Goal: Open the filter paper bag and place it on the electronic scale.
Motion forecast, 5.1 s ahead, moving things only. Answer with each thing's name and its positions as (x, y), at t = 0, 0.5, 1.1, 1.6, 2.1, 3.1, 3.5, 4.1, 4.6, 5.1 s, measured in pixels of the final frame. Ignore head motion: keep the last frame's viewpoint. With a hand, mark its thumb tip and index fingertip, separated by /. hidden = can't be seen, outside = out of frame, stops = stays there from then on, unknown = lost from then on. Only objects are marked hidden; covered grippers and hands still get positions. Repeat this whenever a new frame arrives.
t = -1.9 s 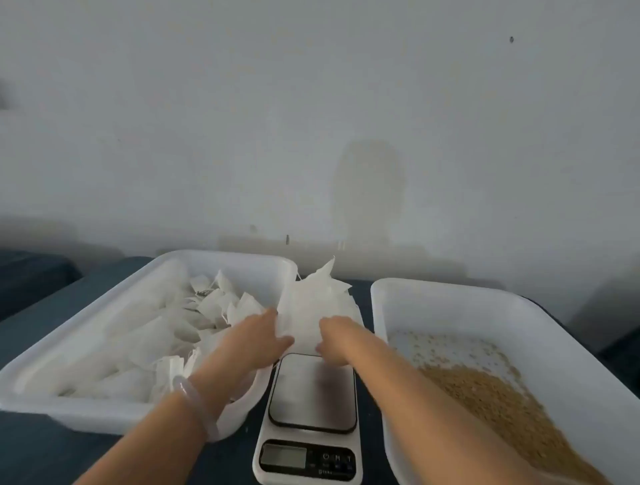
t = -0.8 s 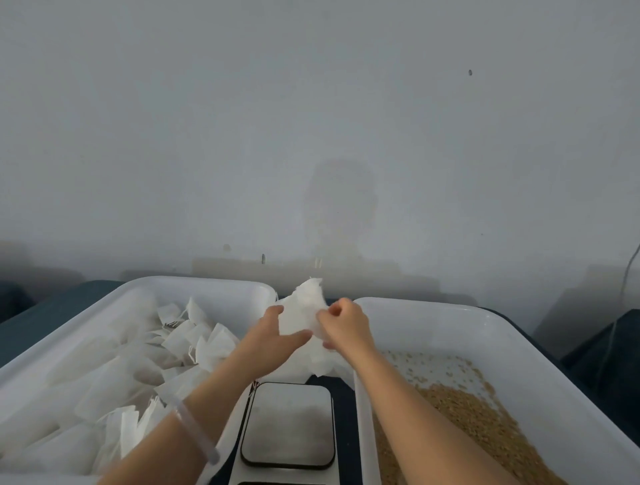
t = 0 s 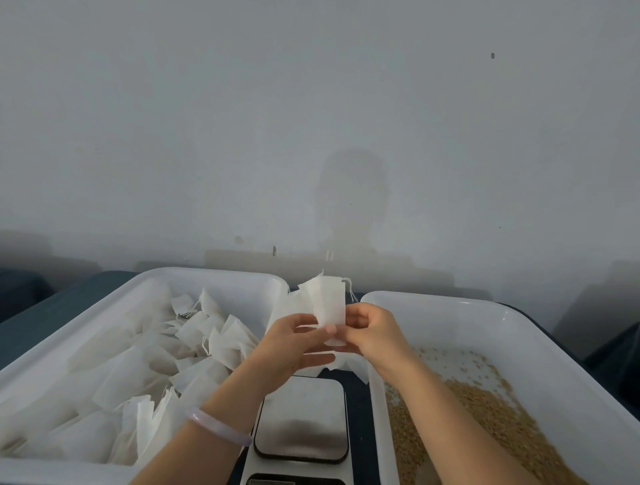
white filter paper bag: (328, 305) (337, 316) (334, 310) (324, 333) (334, 363) (331, 360) (336, 360) (354, 348) (385, 336) (388, 347)
clear plastic scoop: hidden (440, 479) (440, 479) (440, 479) (440, 479) (434, 439) (418, 406) (442, 393) (461, 376) (457, 382)
left hand: (331, 328)/(329, 323) (324, 333)/(328, 338) (309, 331)/(301, 327) (318, 332)/(321, 343) (330, 365)/(322, 359) (347, 371)/(348, 361) (357, 377)/(354, 362) (376, 365)/(370, 349) (409, 359)/(390, 331) (409, 366)/(388, 346)
right hand: (328, 330)/(332, 316) (335, 337)/(337, 321) (343, 306)/(355, 290) (340, 321)/(339, 301) (351, 341)/(345, 352) (485, 456)/(470, 437) (455, 396)/(442, 392) (485, 406)/(469, 377) (504, 374)/(492, 349) (500, 384)/(488, 356)

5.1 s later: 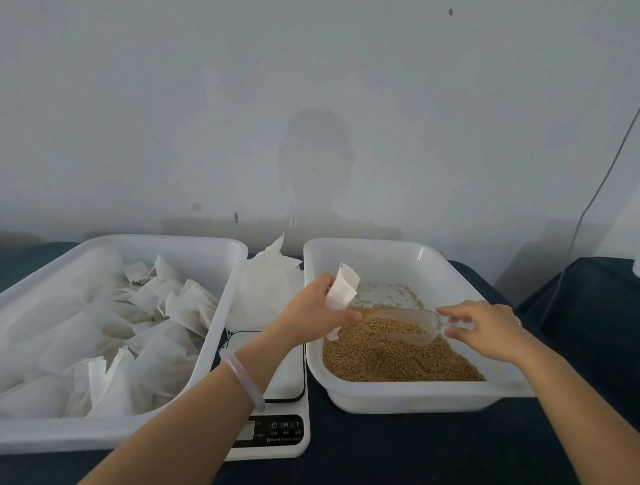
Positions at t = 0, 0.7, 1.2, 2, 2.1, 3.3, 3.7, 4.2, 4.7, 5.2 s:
white filter paper bag: (340, 297) (356, 307) (369, 319) (367, 322) (367, 322) (366, 329) (365, 324) (356, 307) (350, 308) (349, 337)
clear plastic scoop: (404, 326) (419, 283) (414, 292) (415, 296) (414, 296) (396, 342) stops
left hand: (360, 313)/(341, 296) (374, 324)/(354, 298) (394, 334)/(367, 304) (394, 332)/(371, 309) (393, 329)/(370, 308) (384, 341)/(376, 323) (384, 338)/(373, 311) (373, 290)/(376, 296) (365, 284)/(377, 294) (361, 317)/(347, 328)
right hand: (440, 325)/(432, 302) (459, 283)/(444, 262) (440, 276)/(427, 258) (443, 283)/(430, 265) (443, 287)/(430, 270) (397, 347)/(393, 340) outside/(262, 476) (261, 480)/(272, 439) (262, 479)/(269, 441) (291, 464)/(290, 403)

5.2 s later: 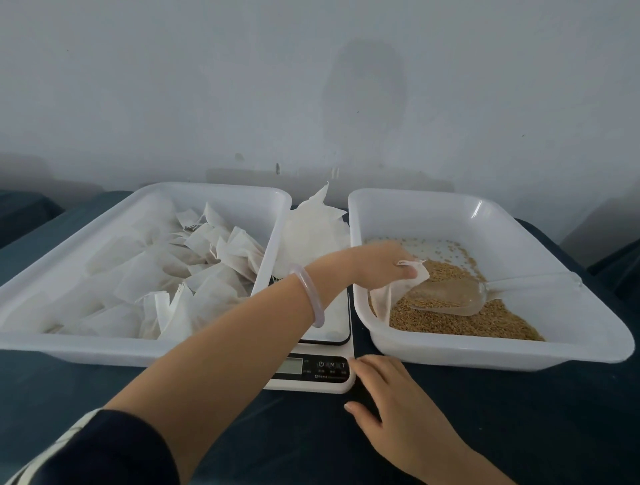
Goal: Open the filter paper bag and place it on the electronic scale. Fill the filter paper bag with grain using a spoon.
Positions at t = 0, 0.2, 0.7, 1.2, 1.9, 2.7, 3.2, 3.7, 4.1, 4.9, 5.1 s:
white filter paper bag: (398, 288) (397, 284) (400, 288) (355, 242) (315, 263) (321, 277) (321, 280) (320, 271) (313, 285) stops
left hand: (412, 268)/(396, 279) (403, 267)/(410, 257) (398, 263)/(414, 255) (347, 209)/(374, 176) (311, 263)/(295, 265) (319, 277)/(302, 279) (318, 278)/(302, 279) (320, 272)/(305, 270) (310, 276)/(295, 280) (315, 287)/(303, 284) (315, 290)/(313, 272)
right hand: (338, 399)/(337, 345) (346, 399)/(344, 346) (344, 413)/(331, 364) (355, 247)/(352, 221) (316, 253)/(334, 266) (324, 397)/(334, 365) (333, 415)/(340, 379) (336, 260)/(341, 217) (317, 282)/(334, 285) (314, 287)/(325, 292) (310, 285)/(312, 268)

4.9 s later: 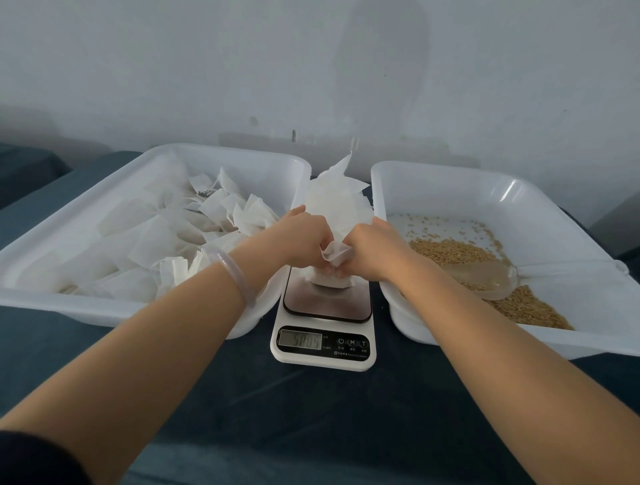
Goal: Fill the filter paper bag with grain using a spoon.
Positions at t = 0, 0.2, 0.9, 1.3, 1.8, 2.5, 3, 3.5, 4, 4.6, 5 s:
white filter paper bag: (334, 264) (334, 264) (337, 260) (337, 257) (339, 259) (338, 262) (338, 262) (317, 205) (251, 241) (250, 231) hidden
left hand: (336, 262)/(324, 258) (337, 265)/(335, 246) (334, 250)/(340, 240) (333, 238)/(336, 239) (335, 238)/(331, 245) (340, 238)/(337, 247) (339, 239)/(338, 248) (306, 191)/(307, 194) (241, 236)/(249, 241) (247, 219)/(239, 213) (309, 227)/(317, 213)
right hand: (336, 262)/(348, 267) (332, 259)/(333, 242) (343, 259)/(331, 228) (348, 253)/(337, 237) (349, 255)/(338, 240) (349, 251)/(337, 248) (349, 251)/(339, 254) (347, 229)/(345, 218) (347, 237)/(341, 229) (347, 240)/(343, 239) (334, 235)/(335, 206)

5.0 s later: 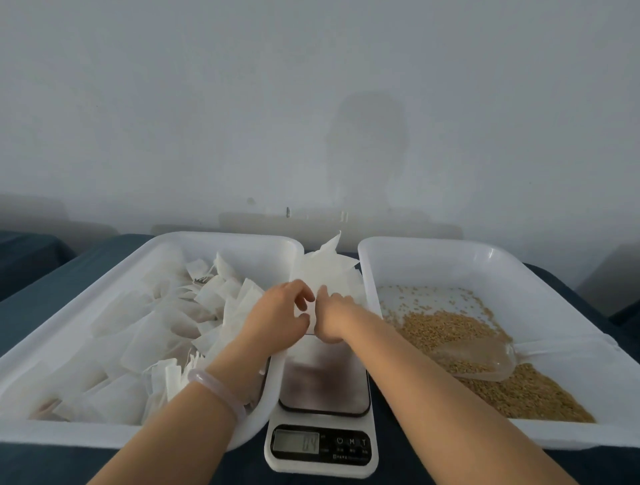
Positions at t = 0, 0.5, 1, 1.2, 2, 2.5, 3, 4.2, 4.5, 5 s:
white filter paper bag: hidden (324, 271) (325, 273) (326, 271) (340, 290) (331, 296) (331, 296) (334, 300) (335, 300) (362, 311)
left hand: (302, 312)/(310, 298) (300, 306)/(311, 299) (300, 306)/(311, 300) (300, 306)/(310, 301) (329, 273)/(333, 278) (321, 275)/(308, 288) (332, 299)/(319, 306) (314, 308)/(308, 304) (315, 314)/(309, 307) (358, 334)/(336, 304)
right hand: (327, 317)/(327, 286) (347, 274)/(337, 278) (337, 275)/(333, 271) (343, 262)/(341, 267) (339, 295)/(328, 293) (344, 302)/(340, 286) (351, 284)/(352, 270) (348, 307)/(357, 296) (351, 306)/(356, 307) (398, 310)/(374, 295)

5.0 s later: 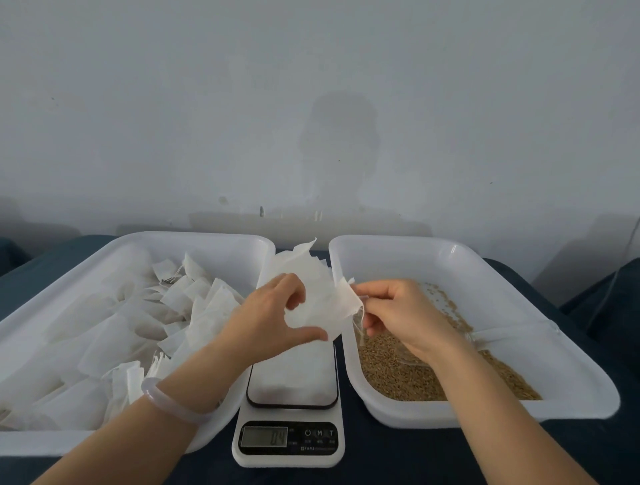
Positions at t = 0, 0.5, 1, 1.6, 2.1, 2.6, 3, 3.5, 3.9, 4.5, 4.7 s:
white filter paper bag: (328, 305) (325, 298) (349, 321) (337, 326) (384, 326) (402, 311) (402, 316) (407, 333) (403, 331) (387, 311) (385, 310)
clear plastic scoop: (468, 342) (468, 342) (468, 342) (443, 349) (417, 351) (489, 277) (477, 276) (449, 288) (452, 283) (431, 357) (457, 325)
left hand: (325, 328)/(303, 299) (302, 318)/(299, 280) (368, 356)/(366, 284) (356, 307)/(346, 300) (405, 345)/(388, 310) (414, 313)/(406, 293) (421, 318)/(410, 297) (451, 338)/(417, 315) (441, 323)/(404, 305) (409, 307)/(387, 291) (407, 308)/(386, 289)
right hand: (362, 303)/(340, 290) (343, 316)/(331, 301) (352, 324)/(336, 309) (482, 341)/(464, 316) (448, 352)/(432, 331) (534, 291)/(519, 268) (521, 271)/(510, 254) (483, 258)/(457, 245) (495, 259)/(473, 243) (463, 351)/(447, 337) (498, 331)/(483, 310)

